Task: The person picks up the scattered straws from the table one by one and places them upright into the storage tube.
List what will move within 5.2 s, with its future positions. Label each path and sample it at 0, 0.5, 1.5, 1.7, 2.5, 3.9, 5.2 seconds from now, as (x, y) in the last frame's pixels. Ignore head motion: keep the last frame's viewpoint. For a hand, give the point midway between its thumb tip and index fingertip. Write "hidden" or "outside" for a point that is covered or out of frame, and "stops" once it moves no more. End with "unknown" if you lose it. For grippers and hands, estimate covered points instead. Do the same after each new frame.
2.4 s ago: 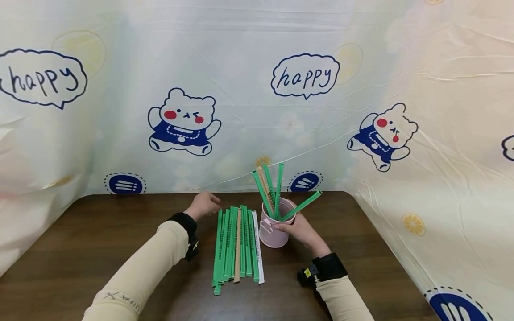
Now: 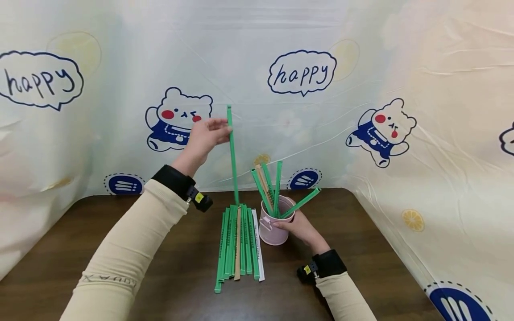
green paper-wrapped straw: (233, 155) (272, 170) (276, 185) (275, 178) (277, 178) (278, 190) (278, 190)
left hand: (223, 127) (264, 143) (269, 160) (268, 155) (270, 156) (234, 168) (214, 222)

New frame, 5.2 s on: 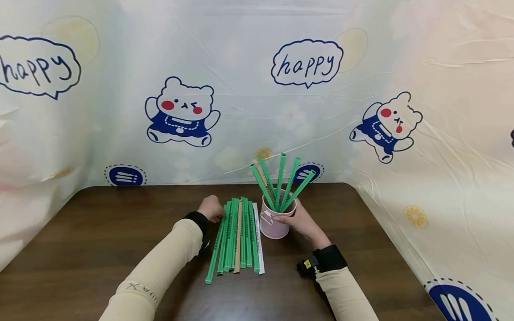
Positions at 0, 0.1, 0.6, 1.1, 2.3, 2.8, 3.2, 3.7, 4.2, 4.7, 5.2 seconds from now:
green paper-wrapped straw: (216, 244) (214, 244) (205, 232) (209, 215) (230, 132) (270, 148) (279, 169) (283, 186) stops
left hand: (215, 215) (214, 213) (208, 204) (206, 186) (223, 100) (263, 118) (272, 144) (278, 169) (279, 178) (267, 172) (224, 164)

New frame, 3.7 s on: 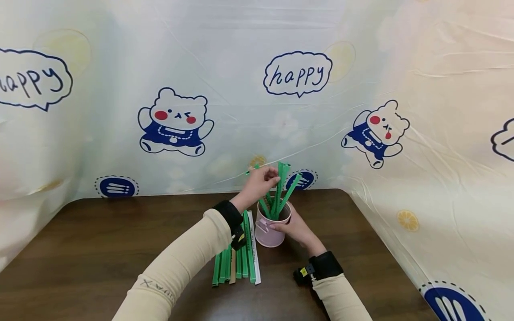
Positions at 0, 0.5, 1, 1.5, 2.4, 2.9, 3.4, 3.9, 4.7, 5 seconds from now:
green paper-wrapped straw: (219, 250) (219, 250) (219, 250) (219, 250) (219, 248) (213, 246) (213, 246) (203, 243) (252, 157) (263, 167)
left hand: (272, 177) (273, 185) (262, 180) (218, 173) (214, 221) (212, 219) (211, 219) (206, 216) (243, 127) (255, 137)

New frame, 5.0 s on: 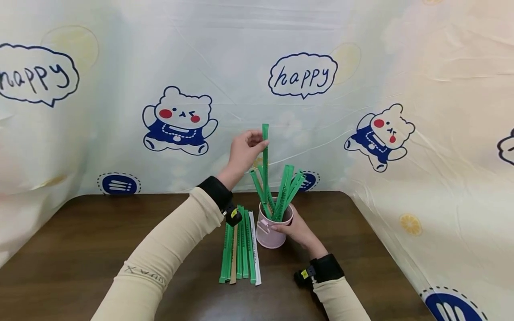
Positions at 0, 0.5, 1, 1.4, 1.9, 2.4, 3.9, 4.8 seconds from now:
green paper-wrapped straw: (266, 168) (272, 178) (273, 183) (273, 191) stops
left hand: (259, 138) (265, 150) (271, 159) (269, 173) (265, 173) (232, 170) (219, 220) unknown

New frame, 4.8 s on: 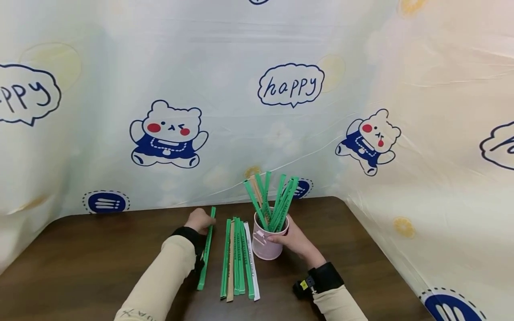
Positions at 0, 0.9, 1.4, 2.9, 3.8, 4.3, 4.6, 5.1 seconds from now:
green paper-wrapped straw: hidden (263, 171) (267, 181) (267, 200) stops

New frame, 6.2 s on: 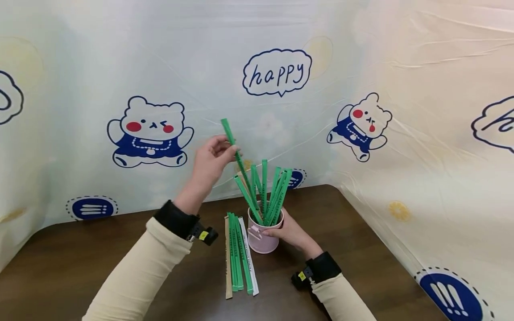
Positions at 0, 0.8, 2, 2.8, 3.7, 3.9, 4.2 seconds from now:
green paper-wrapped straw: (240, 162) (264, 190) stops
brown paper-wrapped straw: (228, 257) (228, 257) (228, 257) (228, 257) (217, 256) (213, 253) (212, 248)
left hand: (230, 147) (256, 175) (235, 174) (214, 229) (215, 227) (213, 225) (210, 220)

